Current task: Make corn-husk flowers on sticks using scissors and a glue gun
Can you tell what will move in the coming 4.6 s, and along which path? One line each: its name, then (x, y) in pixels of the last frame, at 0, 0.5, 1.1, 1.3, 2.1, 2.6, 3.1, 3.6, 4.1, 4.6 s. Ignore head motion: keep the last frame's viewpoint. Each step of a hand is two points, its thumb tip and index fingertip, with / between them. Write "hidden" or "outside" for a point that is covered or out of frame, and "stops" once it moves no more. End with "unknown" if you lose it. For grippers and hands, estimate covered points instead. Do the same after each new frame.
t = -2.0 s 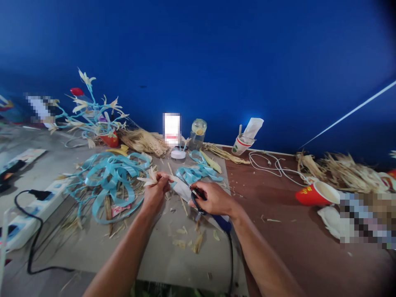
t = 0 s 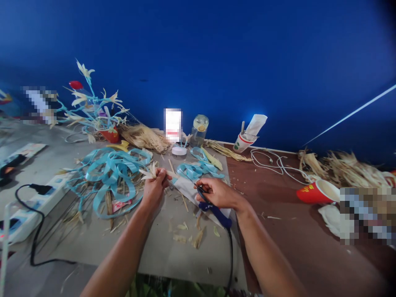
black-handled scissors: (197, 187) (193, 190) (190, 189) (190, 189) (198, 193) (196, 192) (195, 193) (195, 195) (196, 195) (197, 185)
right hand: (196, 199)/(194, 192) (193, 201)/(189, 195) (189, 199)/(186, 193) (190, 199)/(186, 194) (201, 204)/(197, 196) (198, 204)/(195, 197) (198, 204)/(195, 199) (199, 206)/(195, 202) (201, 206)/(196, 202) (198, 197)/(196, 190)

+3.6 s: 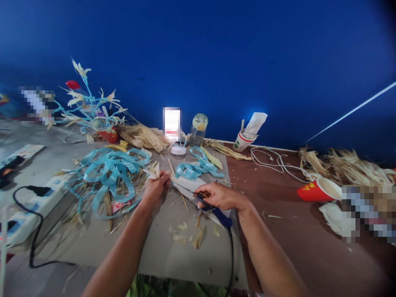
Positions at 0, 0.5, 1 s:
black-handled scissors: (195, 195) (196, 195) (196, 185)
left hand: (172, 172)/(168, 179) (171, 172)/(168, 179) (167, 170)/(164, 171)
right hand: (198, 205)/(195, 202) (200, 205)/(195, 202) (198, 197)/(196, 190)

